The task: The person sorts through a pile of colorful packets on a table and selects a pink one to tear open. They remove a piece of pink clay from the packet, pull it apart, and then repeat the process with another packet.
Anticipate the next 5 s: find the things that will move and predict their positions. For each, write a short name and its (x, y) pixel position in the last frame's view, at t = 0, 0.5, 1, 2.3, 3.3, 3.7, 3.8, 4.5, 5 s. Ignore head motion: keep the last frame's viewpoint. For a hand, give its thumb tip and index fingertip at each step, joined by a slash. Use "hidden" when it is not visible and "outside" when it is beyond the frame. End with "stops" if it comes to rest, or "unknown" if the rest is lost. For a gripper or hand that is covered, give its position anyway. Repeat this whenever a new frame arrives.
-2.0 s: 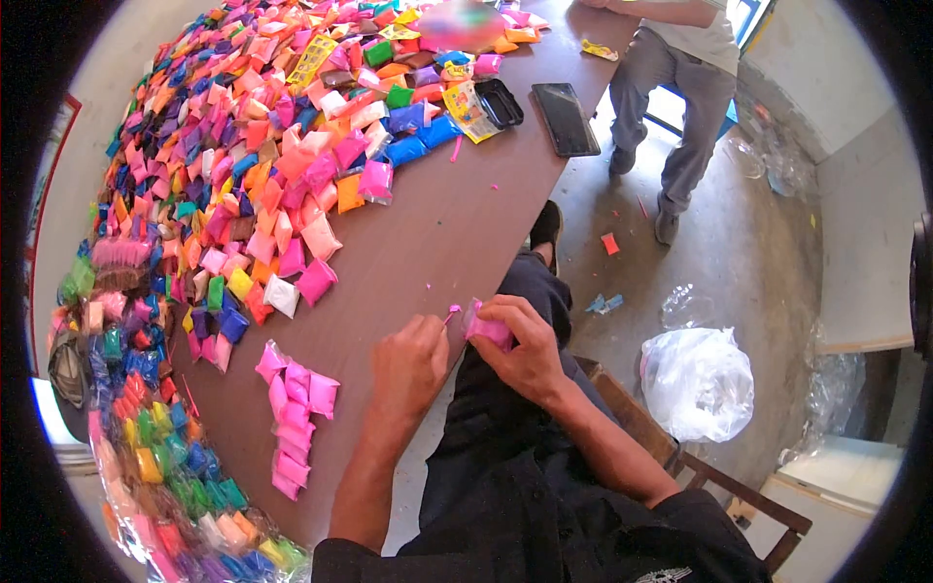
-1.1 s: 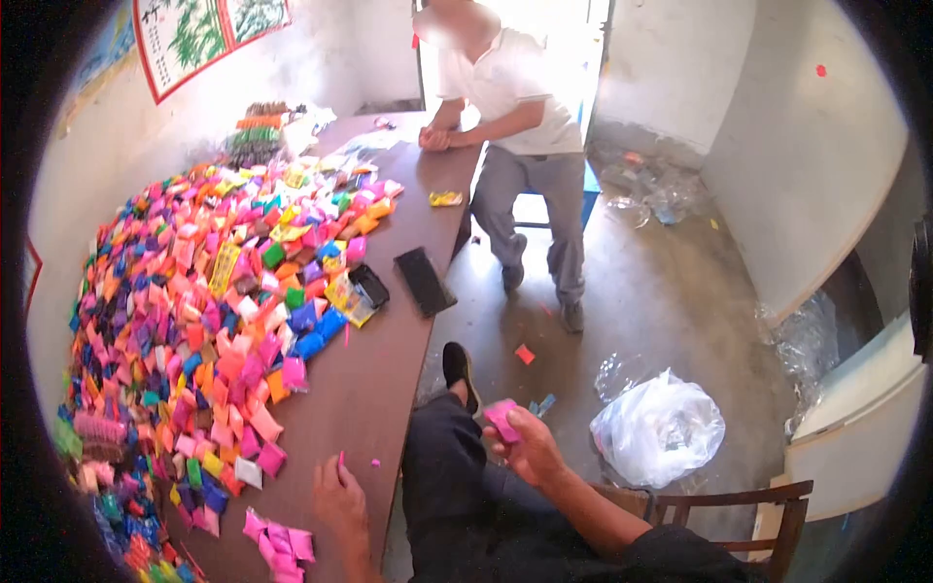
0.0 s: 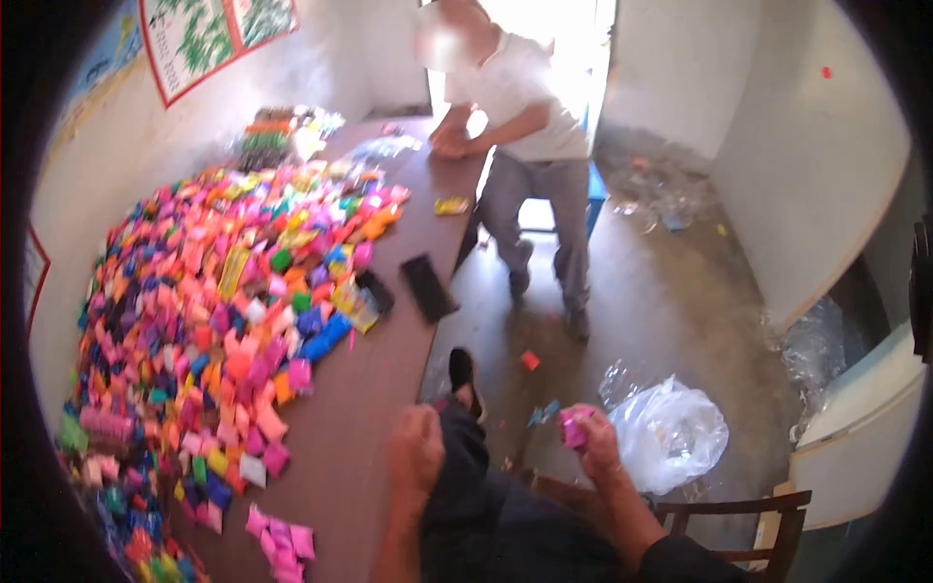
pink clay packet: (574, 429) (554, 438) (560, 441) (568, 445) (463, 469) (420, 494) (415, 495) (388, 501) (384, 499)
thin pink plastic tool: hidden hidden hidden (424, 444) (393, 473) (386, 481) (382, 483) (353, 496) (348, 499)
left hand: (433, 419)/(432, 418) (441, 381)/(440, 373) (443, 388)/(441, 385) (423, 457)/(418, 453) (398, 481)/(394, 477) (397, 485)/(401, 491) (391, 486)/(397, 494) (365, 497)/(376, 503) (368, 503)/(371, 503)
right hand: (577, 416)/(573, 408) (566, 413)/(553, 419) (572, 420)/(556, 425) (576, 423)/(567, 423) (460, 444)/(454, 451) (409, 472)/(406, 477) (404, 473)/(402, 479) (375, 474)/(379, 483) (368, 477)/(376, 478)

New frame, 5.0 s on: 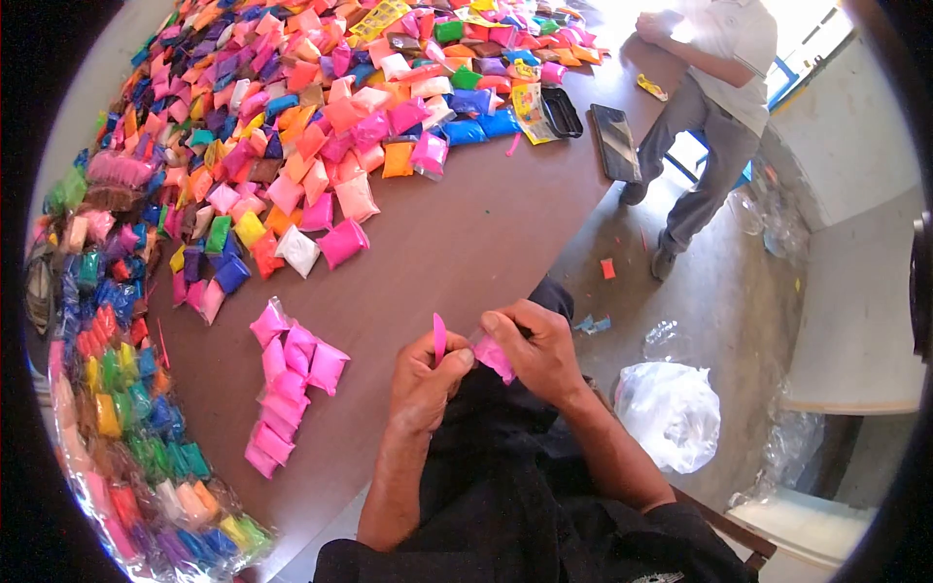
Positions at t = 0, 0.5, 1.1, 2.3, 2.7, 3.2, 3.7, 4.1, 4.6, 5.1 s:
pink clay packet: (494, 356) (464, 266) (462, 256) (466, 251) (463, 250) (449, 241) (455, 243) stops
thin pink plastic tool: (439, 337) (414, 340) (405, 361) (399, 363) (400, 362) (398, 356) (396, 360) (395, 364) (393, 368) hidden
left hand: (467, 352)/(469, 353) (436, 339)/(428, 332) (417, 354)/(405, 347) (414, 354)/(403, 347) (421, 355)/(406, 349) (416, 354)/(405, 349) (419, 359)/(405, 354) (418, 360)/(405, 353) (417, 353)/(404, 344) (387, 374)/(382, 366)
right hand: (490, 319)/(493, 323) (474, 252)/(479, 236) (469, 301)/(465, 256) (461, 310)/(477, 253) (483, 283)/(478, 246) (467, 276)/(461, 241) (467, 283)/(470, 245) (464, 292)/(464, 256) (465, 316)/(462, 290) (455, 330)/(450, 314)

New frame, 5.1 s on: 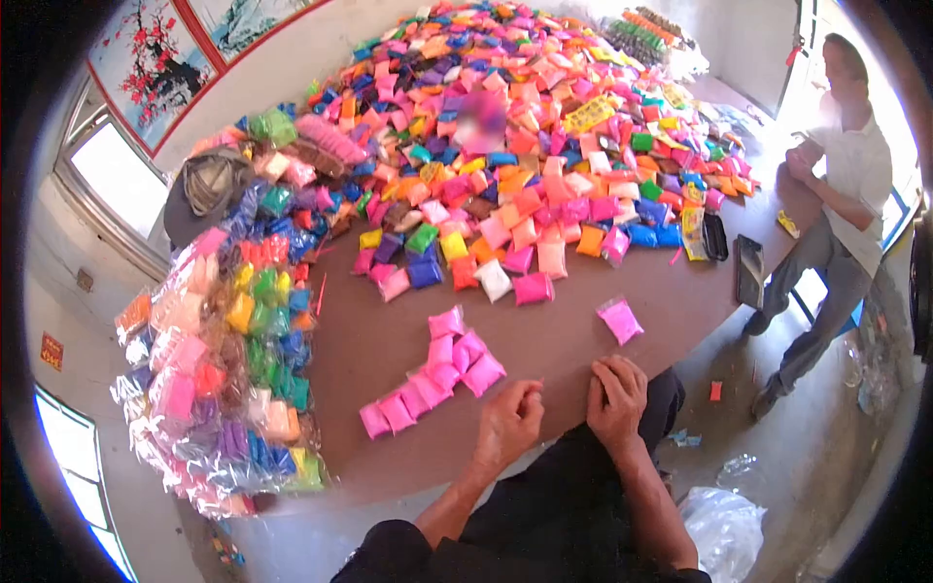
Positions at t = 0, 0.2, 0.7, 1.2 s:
pink clay packet: (484, 375) (484, 375) (497, 363) (542, 397)
left hand: (537, 392)/(534, 386) (487, 385)/(483, 378) (498, 382)/(484, 373) (537, 414)/(541, 411)
right hand: (598, 380)/(600, 366) (598, 382)/(598, 368) (591, 374)/(589, 360) (545, 399)/(535, 387)

